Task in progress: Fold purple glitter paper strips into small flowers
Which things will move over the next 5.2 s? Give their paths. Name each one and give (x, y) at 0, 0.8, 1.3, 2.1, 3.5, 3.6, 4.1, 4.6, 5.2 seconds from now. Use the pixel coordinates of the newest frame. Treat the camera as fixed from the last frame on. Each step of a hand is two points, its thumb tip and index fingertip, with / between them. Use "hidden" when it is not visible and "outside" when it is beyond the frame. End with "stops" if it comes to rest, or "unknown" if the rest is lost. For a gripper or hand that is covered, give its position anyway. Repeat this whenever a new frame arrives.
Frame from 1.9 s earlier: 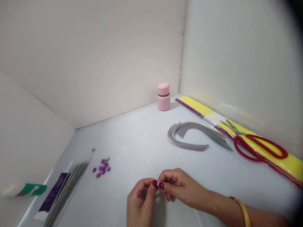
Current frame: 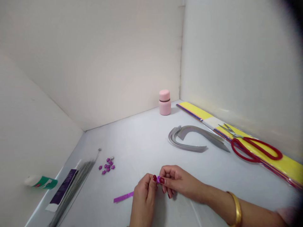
purple glitter paper strip: (131, 195) (152, 182) (149, 169) (146, 172) (142, 172) (143, 173) (144, 172) (145, 171) (151, 168)
left hand: (156, 175)/(158, 190) (158, 178)/(161, 179) (160, 177)/(161, 177) (160, 176)/(161, 184) (156, 174)/(158, 182) (156, 175)/(157, 183) (158, 175)/(160, 184) (157, 176)/(159, 185) (164, 180)/(162, 188)
right hand: (158, 180)/(162, 184) (159, 178)/(162, 182) (159, 173)/(161, 180) (159, 172)/(163, 182) (158, 178)/(161, 185) (158, 182)/(161, 185) (158, 181)/(162, 186) (158, 178)/(161, 185) (165, 176)/(153, 169)

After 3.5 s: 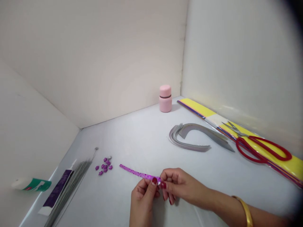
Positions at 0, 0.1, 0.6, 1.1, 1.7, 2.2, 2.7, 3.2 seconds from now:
purple glitter paper strip: (141, 175) (142, 175) (144, 174) (145, 173) (151, 171) (173, 166) stops
left hand: (157, 177)/(159, 186) (157, 177)/(158, 186) (159, 179)/(161, 188) (158, 179)/(160, 189) (165, 184)/(163, 193) (164, 183)/(163, 189) (161, 181)/(161, 188) (160, 180)/(160, 182)
right hand: (159, 183)/(163, 189) (159, 187)/(162, 189) (159, 185)/(163, 189) (159, 182)/(162, 189) (166, 179)/(154, 172) (165, 182)/(161, 188) (161, 184)/(161, 189) (159, 182)/(163, 189)

